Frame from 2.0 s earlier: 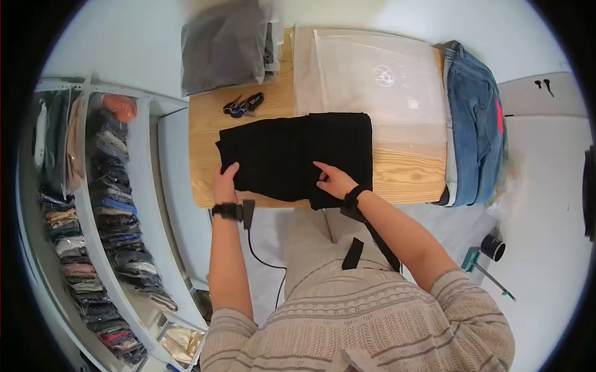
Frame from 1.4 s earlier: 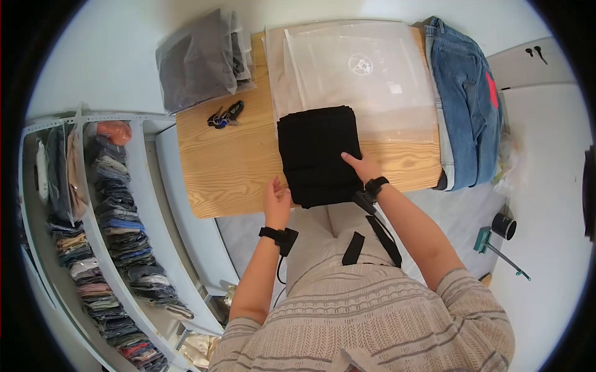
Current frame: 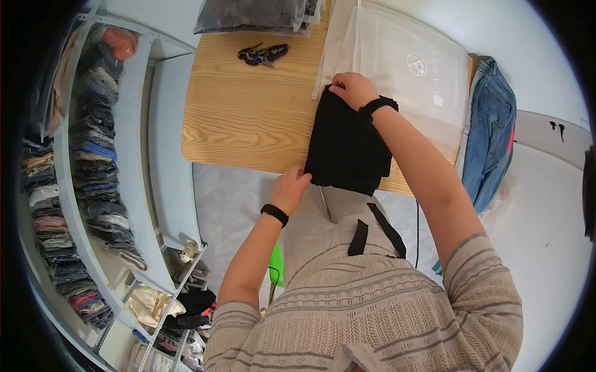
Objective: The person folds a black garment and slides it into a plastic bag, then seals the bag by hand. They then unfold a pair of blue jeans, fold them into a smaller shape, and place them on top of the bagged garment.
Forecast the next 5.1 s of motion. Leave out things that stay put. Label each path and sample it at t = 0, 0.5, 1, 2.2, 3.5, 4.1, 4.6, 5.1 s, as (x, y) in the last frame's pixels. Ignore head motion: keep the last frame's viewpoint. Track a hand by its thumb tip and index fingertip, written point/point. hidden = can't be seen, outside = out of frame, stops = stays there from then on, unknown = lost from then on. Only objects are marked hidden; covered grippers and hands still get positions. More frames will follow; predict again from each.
black garment: (349, 142) (354, 137) (358, 140) (417, 163) (416, 162) (419, 163) (476, 180) (491, 178)
plain clear plastic zip bag: hidden hidden hidden hidden (343, 63) (403, 76) (388, 87) (356, 117)
left hand: (305, 183)/(307, 176) (341, 184)/(346, 178) (325, 164)/(311, 143) (356, 131)/(358, 110) (364, 63)/(353, 56) (420, 74)/(419, 74) (346, 54)/(346, 54) (279, 90)/(282, 92)
right hand: (333, 88)/(337, 87) (374, 125)/(377, 118) (383, 150)/(396, 145) (415, 186)/(418, 172) (419, 180)/(416, 171) (422, 182)/(424, 172) (473, 195)/(476, 186) (486, 181)/(491, 173)

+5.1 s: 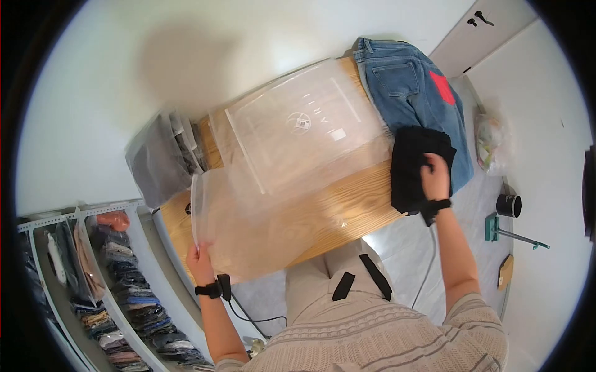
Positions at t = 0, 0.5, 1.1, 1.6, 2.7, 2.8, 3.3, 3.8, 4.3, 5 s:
clear plastic zip bag with LARTI logo: (298, 128) (300, 129) (296, 136) (377, 212) (385, 278) (377, 271) (311, 235) (299, 234) (314, 191) (306, 190)
plain clear plastic zip bag: (270, 214) (236, 259) (224, 261) (210, 184) (296, 122) stops
left hand: (202, 242)/(206, 240) (187, 302)/(189, 295) (179, 302)/(181, 293) (159, 227)/(168, 209) (230, 126)/(217, 121) (243, 139)/(226, 123) (227, 234)/(231, 225) (275, 305)/(282, 301) (313, 246)/(312, 246) (329, 255)/(331, 247)
right hand: (426, 167)/(427, 154) (286, 178)/(288, 155) (302, 180)/(300, 178) (450, 222)/(447, 219) (445, 288)/(441, 291) (437, 280)/(432, 283) (388, 224)/(372, 227) (381, 226)/(363, 227) (375, 217)/(376, 219) (371, 221)/(371, 226)

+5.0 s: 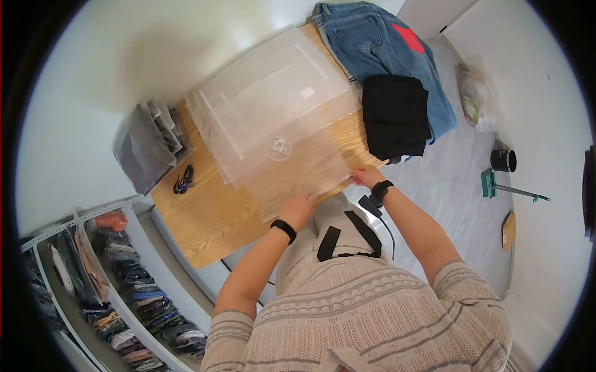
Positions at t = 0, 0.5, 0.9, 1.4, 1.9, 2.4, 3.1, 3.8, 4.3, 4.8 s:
black garment: (396, 116) (396, 116) (396, 116) (396, 116) (396, 116) (396, 116) (396, 116) (395, 117) (390, 120) (402, 152)
left hand: (311, 209)/(312, 200) (335, 185)/(333, 185) (284, 202)/(281, 204) (257, 215)/(256, 218) (274, 201)/(272, 197) (272, 201)/(272, 198) (259, 215)/(255, 209) (301, 198)/(299, 185) (302, 198)/(301, 190) (296, 181)/(295, 183)
right hand: (351, 171)/(352, 176) (341, 174)/(344, 183) (349, 160)/(351, 170) (347, 156)/(351, 167) (300, 192)/(292, 180) (278, 198)/(275, 194) (355, 152)/(352, 145) (410, 115)/(415, 121) (411, 126)/(406, 126) (427, 163)/(415, 159)

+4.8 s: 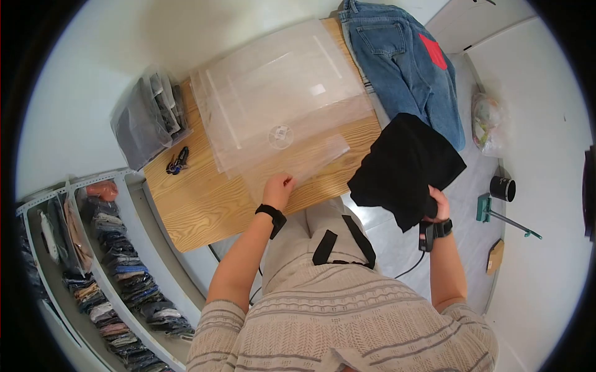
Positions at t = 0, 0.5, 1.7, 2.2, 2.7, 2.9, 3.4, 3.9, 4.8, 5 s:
black garment: (406, 171) (388, 205) (329, 198) (348, 212) (331, 201) (333, 202) (313, 198) (303, 185) (293, 161) (297, 145)
clear plastic zip bag with LARTI logo: (281, 138) (284, 136) (283, 134) (283, 135) (283, 137) (284, 138) (285, 135) (282, 135) (292, 123) (285, 118)
left hand: (292, 181)/(291, 183) (294, 178)/(297, 175) (299, 182)/(306, 173) (298, 182)/(312, 171) (306, 186)/(308, 173) (301, 177)/(312, 158) (304, 188)/(322, 167) (293, 197)/(315, 183) (258, 192)/(253, 184) (261, 200)/(258, 196)
right hand: (430, 188)/(418, 180) (410, 227)/(405, 208) (349, 212)/(345, 199) (363, 221)/(362, 206) (352, 210)/(349, 202) (352, 210)/(350, 201) (329, 195)/(325, 187) (322, 185)/(315, 180) (307, 182)/(306, 172) (313, 170)/(302, 168)

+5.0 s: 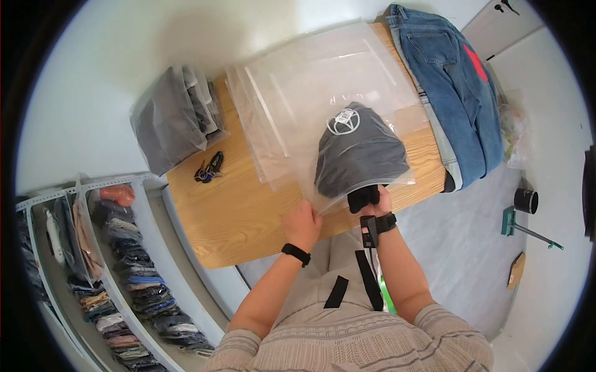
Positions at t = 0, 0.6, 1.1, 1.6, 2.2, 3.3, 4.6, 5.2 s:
black garment: (359, 155) (340, 141) (329, 124) (300, 118) (289, 104) (302, 106) stops
clear plastic zip bag with LARTI logo: (345, 125) (338, 128) (340, 131) (323, 139) (315, 133) (313, 141) (316, 140) (312, 141)
left hand: (314, 216)/(311, 212) (333, 221)/(329, 220) (333, 228)/(328, 225) (330, 232)/(326, 229) (315, 232)/(311, 228) (346, 225)/(346, 218) (349, 200)/(354, 214) (276, 217)/(285, 215)
right hand: (375, 184)/(364, 181) (355, 161)/(342, 160) (335, 164)/(333, 156) (315, 145)/(312, 143) (310, 144)/(302, 132) (394, 174)/(393, 178) (401, 174)/(403, 179) (387, 159)/(383, 163)

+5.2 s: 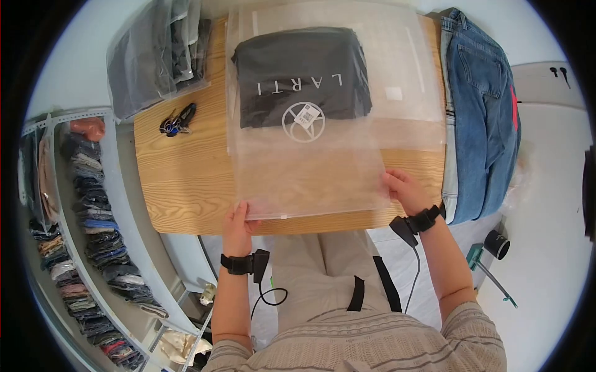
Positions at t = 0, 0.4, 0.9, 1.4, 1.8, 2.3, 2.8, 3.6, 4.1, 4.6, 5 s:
black garment: (302, 76) (301, 114) (306, 118) (305, 140) (306, 145) (304, 142) (303, 131) stops
clear plastic zip bag with LARTI logo: (305, 123) (307, 159) (310, 162) (307, 181) (310, 185) (303, 156) (297, 151) (303, 138) (302, 133) (303, 135) (300, 131)
left hand: (238, 203)/(249, 202) (226, 240)/(240, 241) (237, 196)/(248, 171) (235, 219)/(249, 205) (254, 230)/(258, 224) (231, 171)/(239, 181) (234, 170)/(221, 156) (296, 151)/(264, 115) (296, 145)/(268, 112) (294, 140)/(265, 108) (296, 150)/(268, 113)
right hand: (387, 173)/(381, 175) (402, 217)/(391, 215) (385, 184)/(370, 163) (385, 206)/(370, 192) (370, 218)/(357, 205) (379, 168)/(369, 178) (301, 157)/(304, 124) (319, 152)/(316, 121) (316, 144)/(311, 117) (318, 146)/(315, 115) (298, 149)/(300, 117)

